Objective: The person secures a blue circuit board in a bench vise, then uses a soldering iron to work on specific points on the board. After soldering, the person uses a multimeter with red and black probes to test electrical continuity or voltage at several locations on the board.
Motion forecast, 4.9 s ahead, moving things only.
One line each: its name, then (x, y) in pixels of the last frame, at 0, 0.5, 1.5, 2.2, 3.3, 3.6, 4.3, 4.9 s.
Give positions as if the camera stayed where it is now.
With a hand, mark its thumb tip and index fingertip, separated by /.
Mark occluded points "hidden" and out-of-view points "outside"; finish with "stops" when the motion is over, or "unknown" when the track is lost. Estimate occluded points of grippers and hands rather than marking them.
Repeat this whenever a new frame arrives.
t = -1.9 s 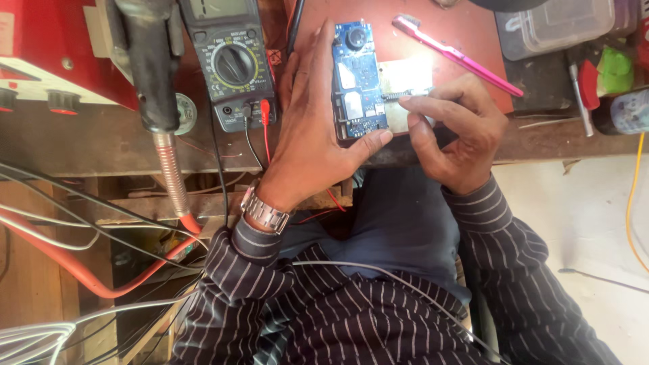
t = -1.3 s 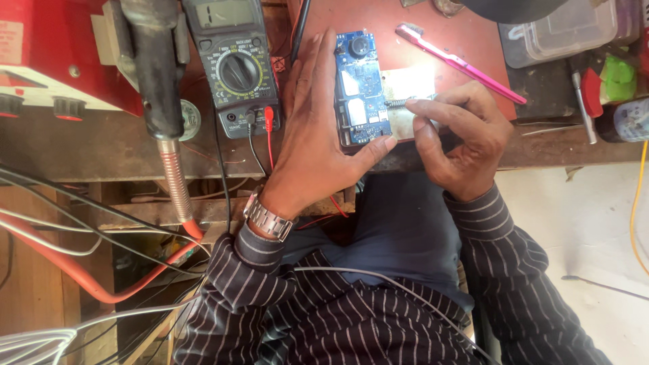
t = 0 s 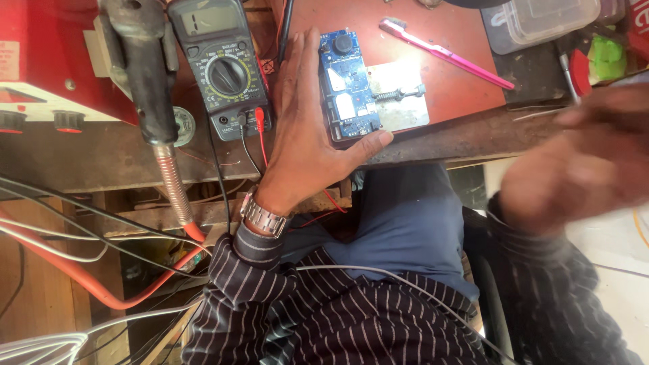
blue circuit board: (349, 86) (351, 90) (326, 95) (321, 98) (310, 87) (308, 86) (304, 87) (316, 84)
metal circuit board vise: (386, 96) (389, 101) (357, 115) (358, 107) (347, 92) (343, 91) (341, 93) (351, 91)
left hand: (386, 138)/(307, 33) (383, 141)/(305, 43) (360, 143)/(299, 55) (359, 151)/(281, 33) (351, 142)/(267, 30) (350, 148)/(281, 33) (346, 144)/(265, 27) (355, 147)/(285, 32)
right hand: (552, 141)/(603, 112) (446, 154)/(464, 122) (342, 85)/(331, 44) (358, 67)/(345, 17) (362, 49)/(363, 8) (356, 50)/(358, 8) (354, 51)/(355, 8) (379, 43)/(386, 5)

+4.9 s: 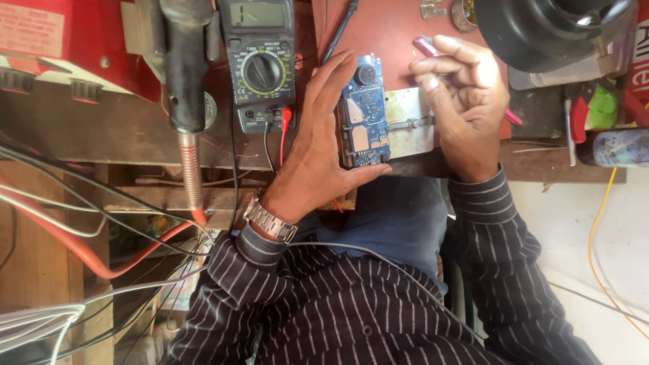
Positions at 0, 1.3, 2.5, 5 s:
left hand: (386, 172)/(352, 61) (400, 167)/(352, 58) (403, 162)/(351, 68) outside

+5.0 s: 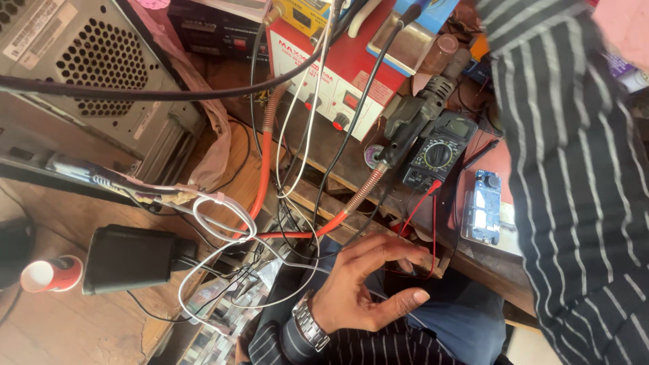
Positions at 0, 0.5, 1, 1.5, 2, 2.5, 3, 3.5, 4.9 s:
metal circuit board vise: (506, 225) (506, 225) (506, 225) (506, 225) (506, 225) (512, 225) (514, 223) (514, 231) (534, 223)
blue and yellow soldering iron: hidden hidden (466, 28) (589, 243) (624, 261) (609, 242) (605, 223) stops
left hand: (424, 299)/(423, 256) (432, 301)/(431, 258) (439, 294)/(438, 252) (459, 302)/(462, 283) (514, 199)/(523, 180) (529, 184)/(538, 169) (526, 180)/(532, 168) (529, 187)/(533, 173) (532, 188)/(535, 174)

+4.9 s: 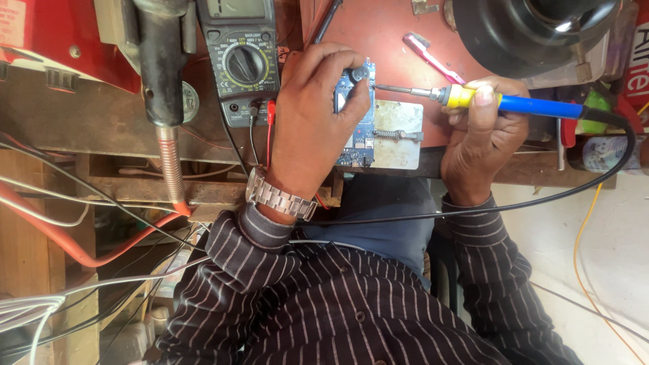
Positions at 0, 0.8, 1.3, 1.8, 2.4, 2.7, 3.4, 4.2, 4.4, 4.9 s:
right hand: (487, 91)/(475, 95) (486, 90)/(478, 94) (488, 91)/(476, 94) (488, 91)/(478, 95) (487, 91)/(477, 95) (488, 90)/(479, 94) (501, 91)/(485, 94) (500, 90)/(488, 94) (493, 93)/(482, 96) (490, 90)/(483, 93)

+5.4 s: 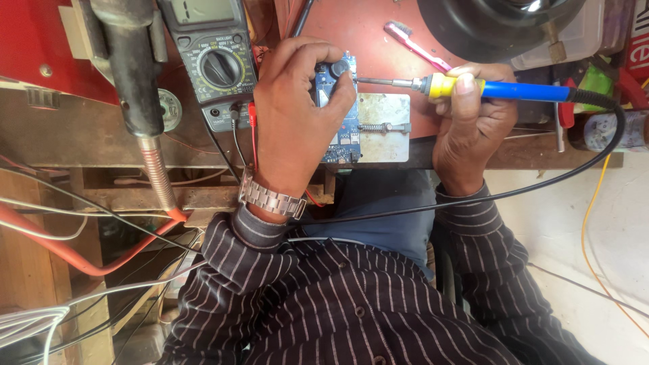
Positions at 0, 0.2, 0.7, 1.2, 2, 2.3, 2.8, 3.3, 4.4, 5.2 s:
blue and yellow soldering iron: (458, 87) (458, 87) (459, 87) (465, 85) (475, 90) (479, 91) (482, 90) (482, 90) (492, 134) (498, 149)
left hand: (345, 75)/(335, 58) (345, 75)/(335, 58) (345, 75)/(336, 57) (345, 75)/(336, 57) (341, 80)/(353, 67) (340, 82)/(350, 76) (343, 82)/(346, 79) (344, 83)/(346, 76) (292, 55)/(292, 44) (292, 153)/(265, 130)
right hand: (467, 78)/(460, 83) (467, 78)/(460, 82) (468, 77)/(461, 81) (475, 77)/(465, 83) (493, 83)/(478, 88) (498, 84)/(482, 89) (501, 84)/(485, 87) (502, 84)/(486, 88) (496, 128)/(513, 124) (499, 142)/(516, 140)

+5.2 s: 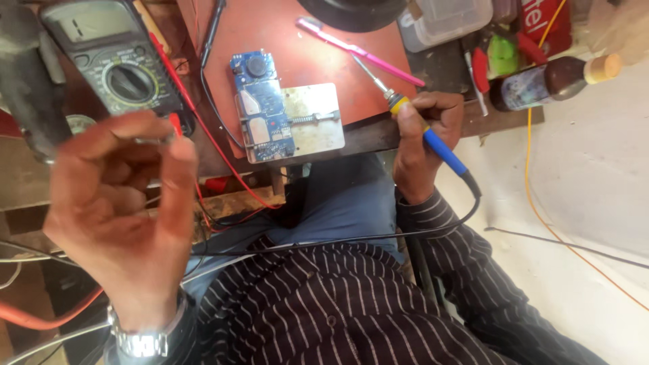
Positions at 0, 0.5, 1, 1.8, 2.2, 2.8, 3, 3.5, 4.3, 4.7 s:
blue circuit board: (262, 106) (262, 106) (262, 106) (262, 106) (262, 106) (262, 106) (262, 106) (262, 106) (262, 106) (268, 91)
blue and yellow soldering iron: (408, 115) (399, 120) (390, 127) (408, 126) (404, 129) (389, 129) (387, 124) (390, 115) (365, 113) (375, 110)
wooden drawer: (213, 206) (213, 206) (124, 242) (146, 245) (139, 236) (151, 234) (159, 256) (153, 271) (155, 265) (155, 265)
left hand: (177, 139)/(142, 120) (92, 215)/(73, 208) (156, 282)/(125, 259) (221, 240)/(207, 221) (196, 252)/(182, 247) (133, 277)/(126, 240) (137, 303)/(130, 263) (131, 309)/(115, 288) (177, 224)/(148, 206) (280, 139)/(208, 88)
right hand: (407, 108)/(421, 103) (397, 110)/(410, 112) (386, 121)/(399, 121) (404, 117)/(417, 114) (402, 119)/(413, 118) (388, 124)/(398, 123) (389, 122)/(395, 122) (394, 117)/(390, 116) (362, 108)/(378, 108) (354, 124)/(390, 100)

